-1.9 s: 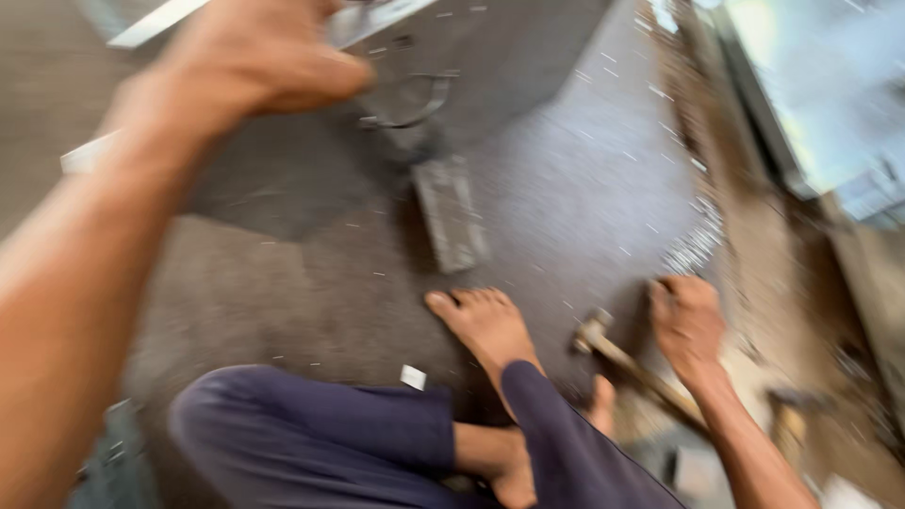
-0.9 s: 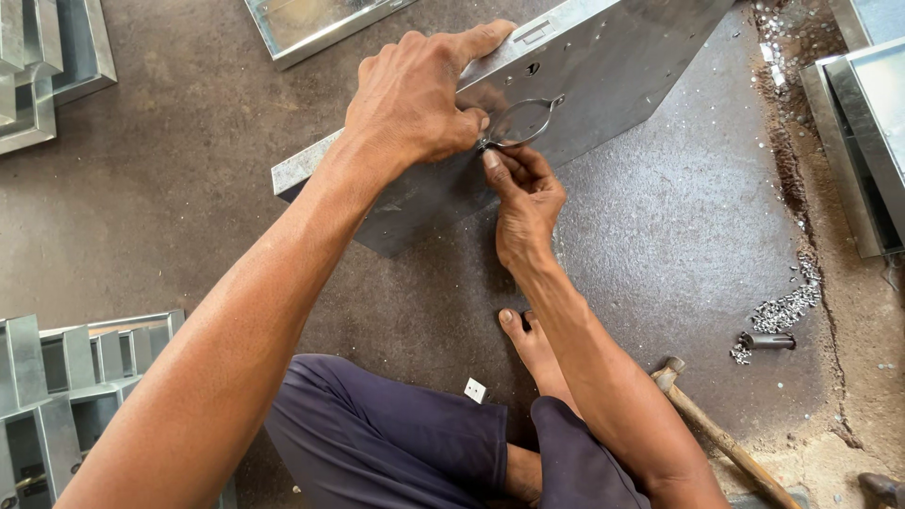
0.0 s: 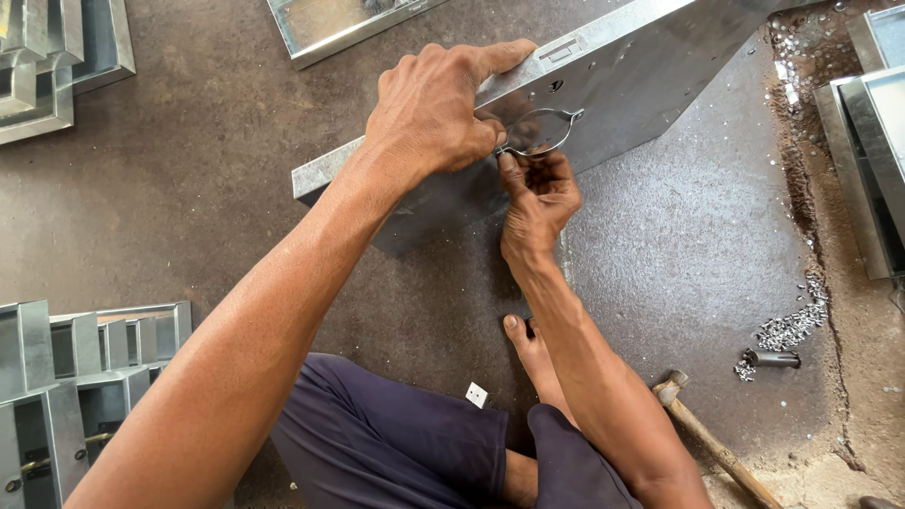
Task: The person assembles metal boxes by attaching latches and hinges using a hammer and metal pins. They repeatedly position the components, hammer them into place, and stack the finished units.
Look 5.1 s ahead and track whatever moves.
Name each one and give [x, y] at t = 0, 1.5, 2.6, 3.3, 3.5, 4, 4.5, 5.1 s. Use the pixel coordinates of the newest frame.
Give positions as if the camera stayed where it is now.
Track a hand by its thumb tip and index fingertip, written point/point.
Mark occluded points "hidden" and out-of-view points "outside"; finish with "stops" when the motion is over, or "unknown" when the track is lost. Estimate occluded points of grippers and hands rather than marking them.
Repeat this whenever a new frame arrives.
galvanized metal box lid: [523, 113] [580, 234] [582, 230] [515, 209] [492, 212] stops
wooden-handled hammer: [711, 443] [693, 456] [899, 496] [709, 466] stops
small square metal plate with holes: [477, 394] [477, 394] [477, 394] [477, 394] [477, 394] [507, 371] [540, 346] [563, 347]
left hand: [492, 134]/[526, 47] [529, 326]/[577, 294] [521, 337]/[571, 296] [471, 306]/[506, 270] [496, 431]/[520, 408] [508, 362]/[514, 350] [535, 346]/[538, 328] [549, 355]/[554, 334]
right hand: [506, 158]/[527, 158] outside/[742, 497] [614, 401]/[615, 413] [784, 450]/[778, 436] [830, 368]/[841, 351] [874, 337]/[883, 328] [695, 361]/[694, 358] [561, 360]/[565, 351]

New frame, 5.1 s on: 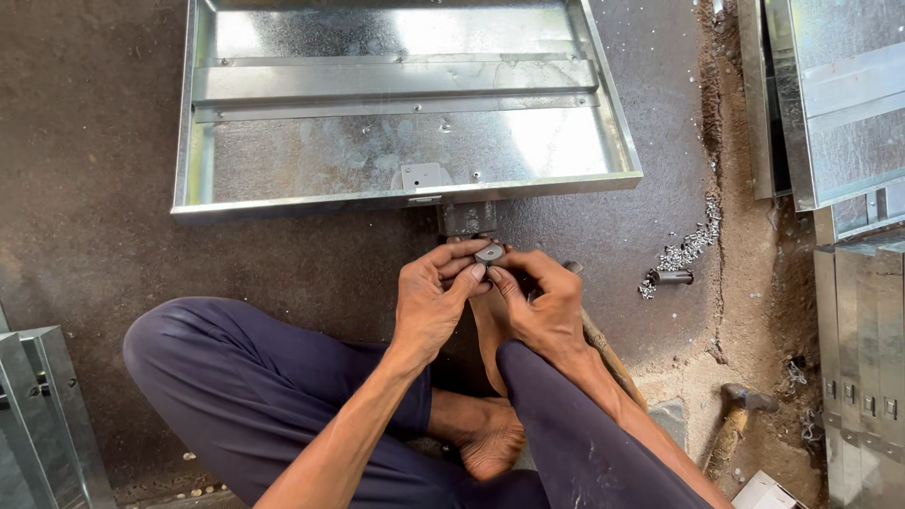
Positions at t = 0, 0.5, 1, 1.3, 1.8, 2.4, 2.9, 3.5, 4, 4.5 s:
wooden-handled hammer: [605, 348] [605, 348] [605, 348] [605, 348] [605, 348] [601, 324] [558, 289] [537, 282] stops
small square metal plate with holes: [489, 253] [493, 257] [483, 226] [476, 221] [472, 233] [479, 227] [482, 229] [477, 218] [475, 225] [471, 218]
left hand: [483, 265]/[487, 242] [486, 278]/[480, 251] [465, 250]/[478, 231] [471, 245]/[472, 214] [471, 249]/[463, 218] [478, 243]/[472, 216] [478, 245]/[475, 215] [472, 238]/[470, 210] [471, 240]/[469, 210] [472, 239]/[464, 201]
right hand: [496, 270]/[499, 259] [514, 267]/[513, 255] [530, 259]/[531, 254] [531, 265]/[533, 248] [495, 233]/[499, 217] [615, 367]/[627, 350] [577, 339]/[575, 308] [568, 335]/[570, 307] [566, 335]/[570, 304] [570, 334]/[572, 313]

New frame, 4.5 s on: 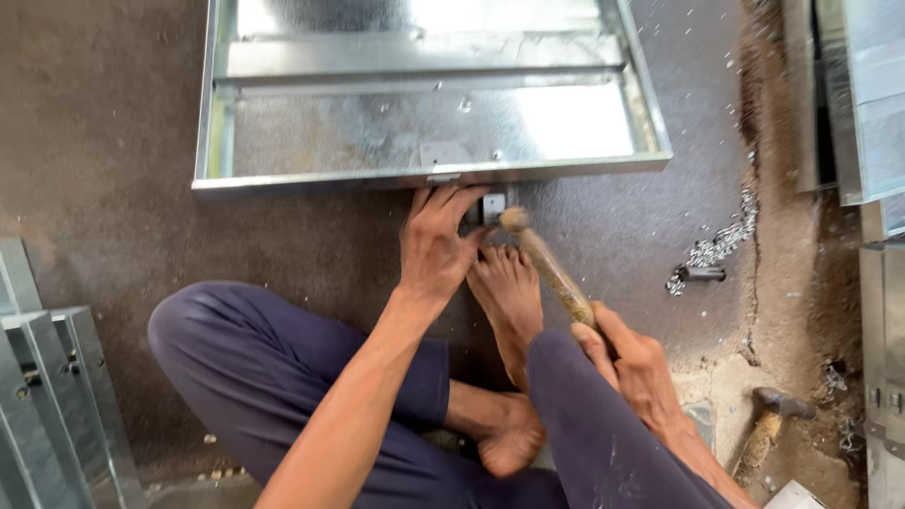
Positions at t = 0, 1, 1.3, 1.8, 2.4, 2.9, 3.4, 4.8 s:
galvanized metal box lid: [427, 71] [427, 71] [427, 71] [404, 110] [406, 120] [417, 122] [432, 118] hidden
wooden-handled hammer: [554, 273] [616, 278] [631, 296] [627, 322] [611, 314] [573, 273] [604, 259] [623, 351]
left hand: [490, 229]/[484, 190] [485, 234]/[455, 181] [436, 235]/[418, 189] [414, 229]/[430, 221] [421, 236]/[423, 213] [421, 232]/[430, 220] [419, 233]/[429, 219] unknown
right hand: [588, 331]/[591, 310] [633, 325]/[638, 306] [650, 332]/[664, 318] [643, 199]/[634, 187] [616, 336]/[648, 299] [602, 340]/[594, 328] [610, 333]/[610, 344] outside

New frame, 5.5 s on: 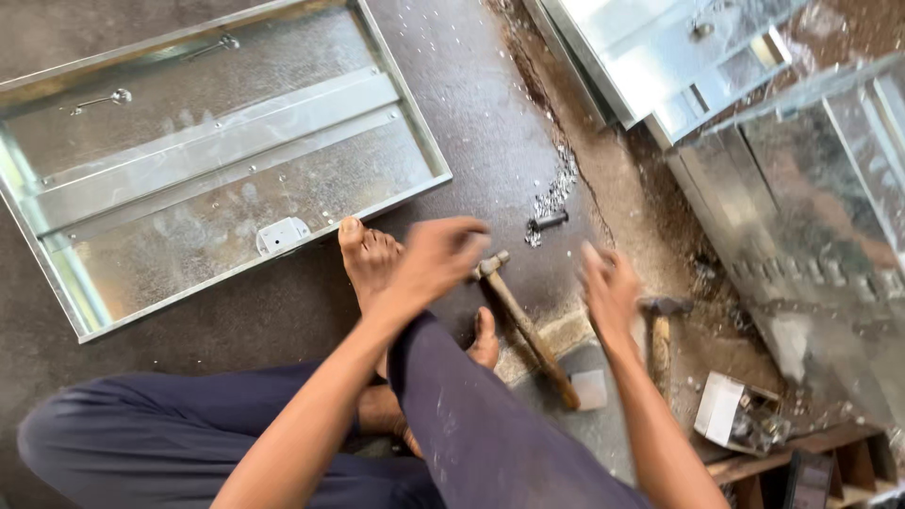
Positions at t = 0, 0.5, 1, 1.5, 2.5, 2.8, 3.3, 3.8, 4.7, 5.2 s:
galvanized metal box lid: [212, 163] [212, 163] [212, 163] [212, 163] [212, 163] [212, 163] [212, 163] [212, 163] [243, 183] [263, 159]
wooden-handled hammer: [526, 332] [526, 332] [526, 332] [532, 318] [420, 243] [459, 240] [466, 212] [506, 273] [444, 256] [452, 276]
dark cylindrical steel punch: [547, 222] [547, 224] [541, 242] [335, 176] [333, 209] [339, 209] [348, 217] [376, 267] [361, 380] [361, 380]
left hand: [476, 245]/[478, 231] [514, 261]/[522, 243] [520, 262]/[521, 215] [332, 197]/[337, 170] [308, 216]/[321, 200] [319, 225]/[331, 212] [328, 233]/[333, 230] [322, 281]/[341, 277] [151, 285]/[127, 275] [134, 244]/[125, 255]
right hand: [591, 262]/[598, 268] [531, 237]/[551, 216] [551, 241]/[547, 234] [536, 365]/[561, 336] [442, 290]/[466, 306] [471, 305]/[481, 322] [469, 295]/[483, 305] [524, 327]/[534, 338] [471, 305]/[489, 322] [496, 289]/[510, 267]

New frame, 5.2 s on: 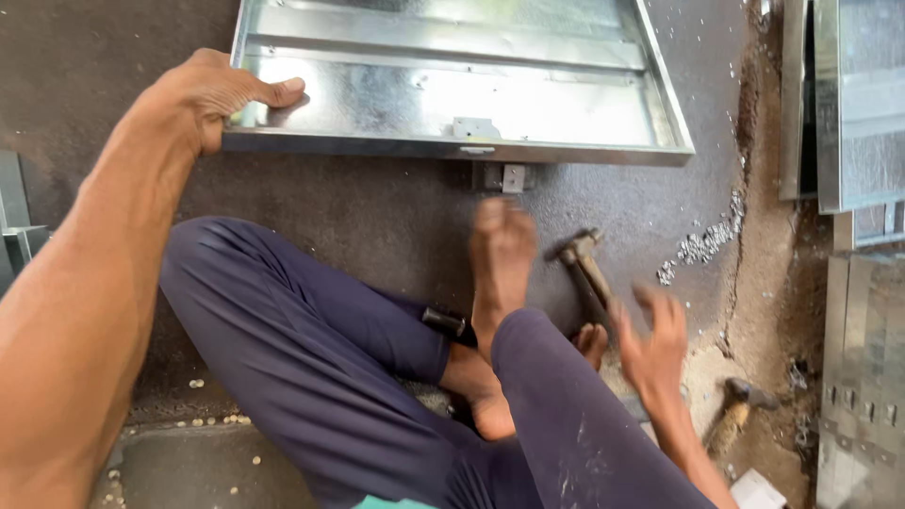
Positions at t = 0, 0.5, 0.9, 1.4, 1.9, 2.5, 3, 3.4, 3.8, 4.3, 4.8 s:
galvanized metal box lid: [452, 59] [453, 61] [441, 65] [432, 54] [435, 68] [429, 71] [428, 65] [431, 72] [452, 55] outside outside
wooden-handled hammer: [593, 280] [593, 280] [593, 280] [593, 280] [610, 297] [644, 233] [754, 337] [548, 245] [591, 284] [647, 304] [647, 304]
left hand: [299, 93]/[276, 98] [298, 119]/[288, 123] [307, 105]/[275, 87] [305, 112]/[280, 89] [306, 121]/[281, 101] [298, 118]/[273, 107] [299, 120]/[274, 106] [300, 132]/[272, 115] [264, 136]/[276, 74] outside [652, 208]/[653, 188]
right hand: [619, 304]/[639, 287] [632, 165]/[638, 157] [604, 201]/[642, 179] [594, 235]/[635, 213] [618, 343]/[627, 330] [481, 202]/[475, 197] [568, 300]/[592, 308] [578, 311]/[586, 329] [591, 286]/[613, 255] [895, 401]/outside outside

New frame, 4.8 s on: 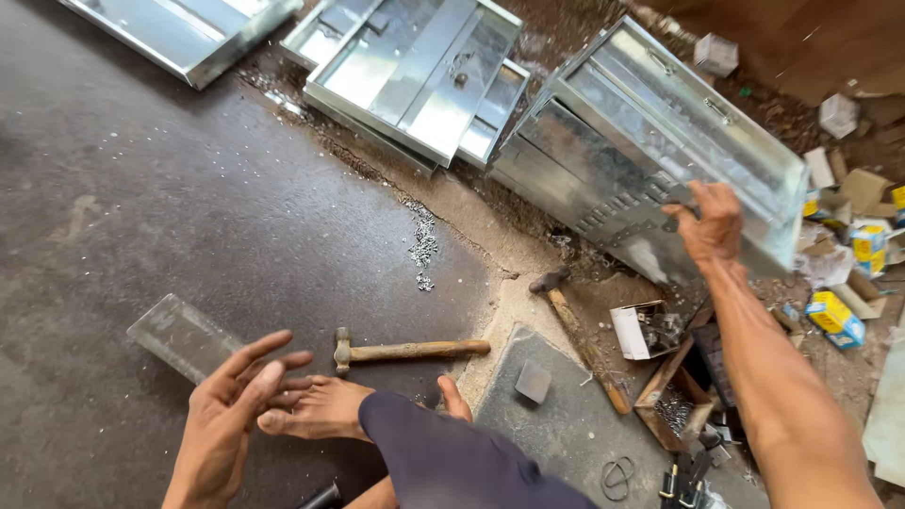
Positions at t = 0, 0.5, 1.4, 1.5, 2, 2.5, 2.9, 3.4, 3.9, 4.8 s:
galvanized metal box lid: [679, 134] [616, 118] hidden hidden hidden hidden hidden hidden hidden hidden
galvanized metal box lid: [413, 64] [413, 64] [344, 191] [338, 183] [297, 240] [121, 360] [97, 405] [28, 437] stops
metal wire latch: hidden hidden [323, 196] [323, 196] [323, 196] [323, 196] [323, 196] [223, 404] outside outside
left hand: [275, 365]/[284, 336] [341, 384]/[349, 367] [319, 356]/[266, 304] [356, 347]/[301, 288] [262, 333]/[207, 280] outside outside outside outside outside
right hand: [662, 201]/[685, 184] [410, 201]/[423, 168] [400, 252]/[384, 237] [392, 259]/[384, 255] [262, 216]/[278, 182] [202, 368]/[215, 335] [221, 423]/[227, 434] [307, 387]/[310, 381] [314, 384]/[316, 374] outside

